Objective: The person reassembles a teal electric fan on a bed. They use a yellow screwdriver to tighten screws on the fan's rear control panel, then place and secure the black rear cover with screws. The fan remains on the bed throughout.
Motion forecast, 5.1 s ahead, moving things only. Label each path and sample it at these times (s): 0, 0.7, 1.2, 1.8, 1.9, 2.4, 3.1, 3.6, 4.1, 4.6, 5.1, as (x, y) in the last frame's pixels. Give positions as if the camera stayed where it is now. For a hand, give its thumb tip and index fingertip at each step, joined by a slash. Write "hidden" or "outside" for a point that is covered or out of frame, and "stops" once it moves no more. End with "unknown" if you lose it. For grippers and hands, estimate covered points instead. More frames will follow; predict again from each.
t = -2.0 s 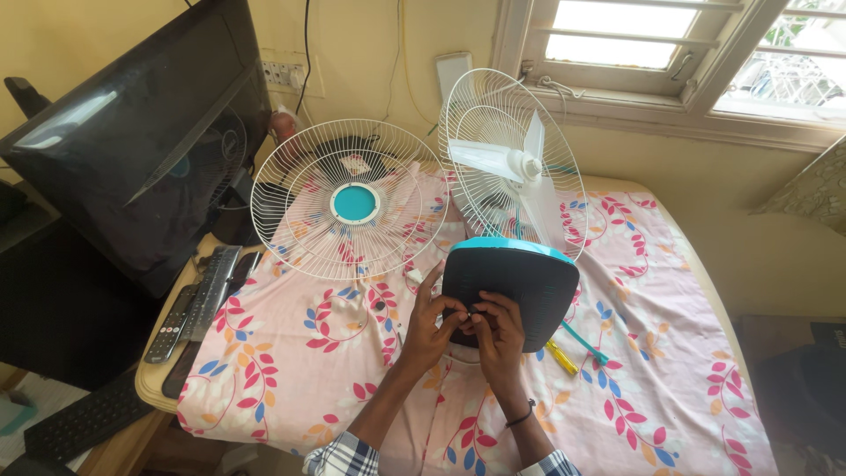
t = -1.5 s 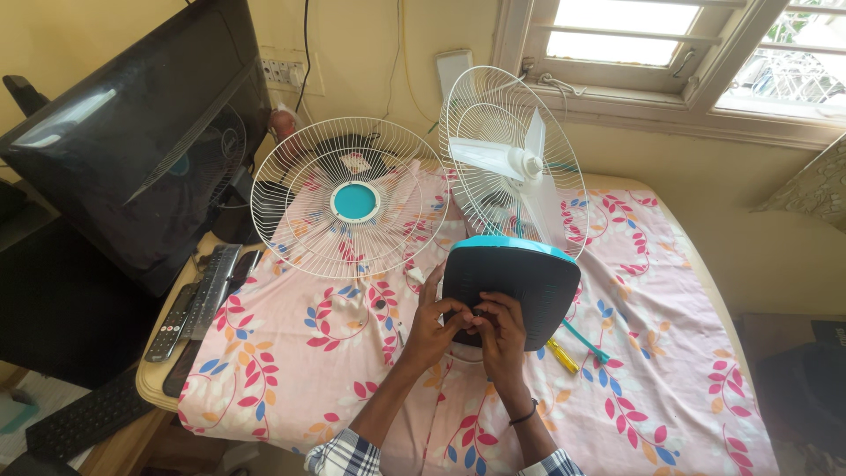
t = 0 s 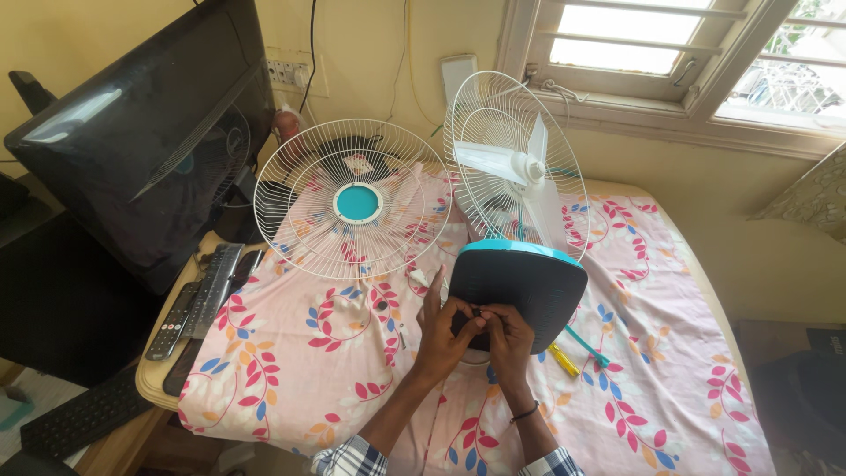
small black rubber foot with screw: (476, 312) (474, 312) (476, 313) (474, 314) (473, 314) (474, 315) (475, 315) (482, 314) (479, 315) (521, 307) (574, 296)
left hand: (481, 320)/(470, 314) (471, 317)/(467, 308) (478, 321)/(473, 310) (473, 319)/(469, 309) (471, 320)/(468, 308) (477, 326)/(469, 313) (499, 283)/(494, 239) (499, 279)/(497, 242) (494, 278)/(498, 244) (495, 280)/(497, 245) (494, 274)/(475, 231)
right hand: (490, 312)/(484, 308) (486, 312)/(483, 308) (487, 312)/(486, 309) (485, 314)/(479, 310) (482, 315)/(478, 310) (480, 318)/(476, 307) (481, 319)/(478, 312) (487, 318)/(484, 311) (487, 318)/(484, 313) (588, 293)/(590, 287) (567, 289)/(574, 285)

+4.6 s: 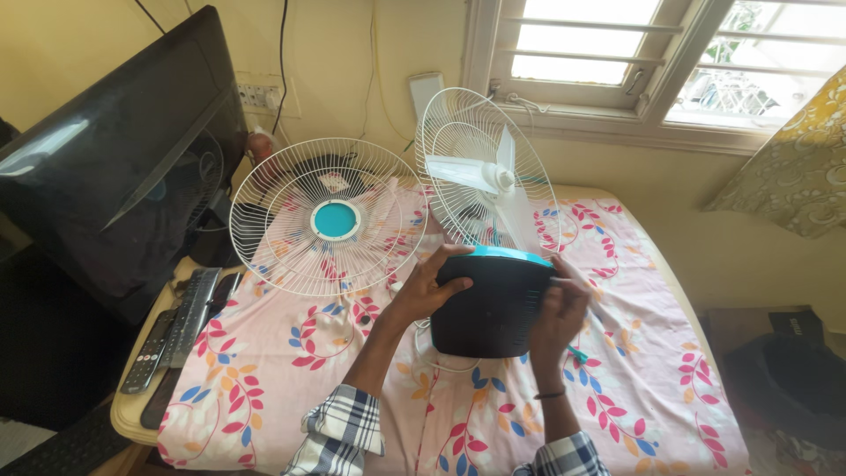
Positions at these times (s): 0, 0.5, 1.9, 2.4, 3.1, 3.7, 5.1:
small black rubber foot with screw: (499, 307) (548, 293) (456, 270) (459, 262) (461, 265) (462, 266) (448, 271)
left hand: (472, 283)/(472, 249) (471, 277)/(450, 237) (466, 274)/(459, 242) (469, 275)/(458, 243) (462, 272)/(457, 245) (460, 271)/(459, 247) (452, 273)/(449, 248)
right hand: (560, 289)/(562, 283) (541, 286)/(547, 282) (456, 276)/(463, 270) (459, 270)/(467, 248) (461, 274)/(468, 251) (463, 273)/(467, 249) (550, 348)/(552, 340)

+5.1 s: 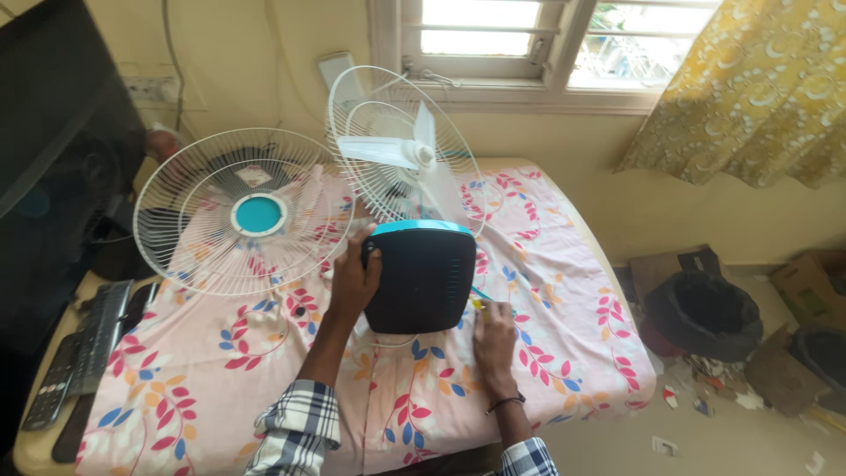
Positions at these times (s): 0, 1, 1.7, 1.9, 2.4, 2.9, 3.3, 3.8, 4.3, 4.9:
yellow screwdriver: (477, 304) (422, 301) (402, 270) (402, 273) (401, 282) (394, 278) (392, 279) (379, 275) (380, 281) (378, 284)
right hand: (479, 308)/(481, 301) (425, 309)/(432, 296) (407, 279)/(413, 270) (405, 284)/(411, 273) (406, 291)/(409, 278) (401, 289)/(403, 275) (398, 290)/(398, 276) (386, 294)/(384, 276) (369, 298)/(387, 271) (377, 287)/(385, 269)

